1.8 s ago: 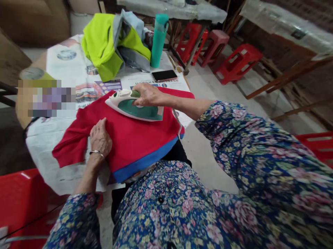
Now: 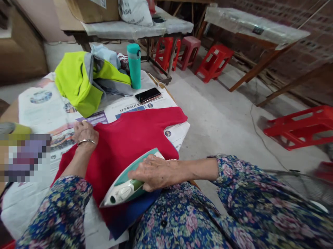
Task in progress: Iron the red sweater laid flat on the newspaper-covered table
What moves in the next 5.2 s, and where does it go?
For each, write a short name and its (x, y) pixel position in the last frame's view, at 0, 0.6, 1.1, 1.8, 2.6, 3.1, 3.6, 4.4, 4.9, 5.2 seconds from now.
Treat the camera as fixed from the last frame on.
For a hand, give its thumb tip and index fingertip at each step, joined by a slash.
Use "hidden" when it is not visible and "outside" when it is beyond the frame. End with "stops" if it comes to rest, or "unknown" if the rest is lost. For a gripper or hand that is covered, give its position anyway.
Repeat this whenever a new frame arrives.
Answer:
white and teal steam iron: (131, 181) (136, 171) (133, 168) (140, 165) (126, 167) (140, 173) (132, 175) stops
left hand: (95, 129)/(90, 123) (129, 113)/(130, 113) (117, 126)/(118, 119) (98, 165)/(100, 152) (122, 188)/(107, 179) (93, 191)/(97, 175) (96, 175)/(101, 167) stops
right hand: (140, 183)/(135, 181) (140, 175)/(134, 175) (137, 168)/(131, 169) (144, 160)/(141, 159) (126, 167)/(122, 163) (139, 172)/(135, 167) (130, 173)/(125, 168) stops

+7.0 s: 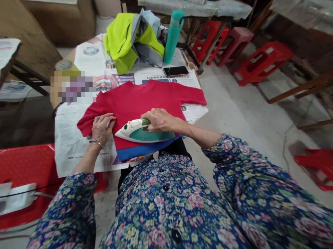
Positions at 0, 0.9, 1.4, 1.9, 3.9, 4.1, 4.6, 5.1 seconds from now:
white and teal steam iron: (144, 131) (142, 130) (142, 131) (140, 142) (135, 103) (131, 103) (133, 117) (142, 130)
left hand: (113, 121)/(116, 120) (112, 120)/(114, 119) (113, 122)/(115, 120) (115, 122)/(115, 119) (114, 124)/(115, 122) (113, 123)/(115, 122) (110, 122)/(110, 117) (107, 122)/(106, 115)
right hand: (144, 128)/(141, 124) (140, 127)/(138, 123) (140, 128)/(139, 123) (140, 138)/(136, 136) (116, 92)/(130, 92) (118, 93)/(127, 93) (123, 113)/(130, 111) (135, 130)/(141, 127)

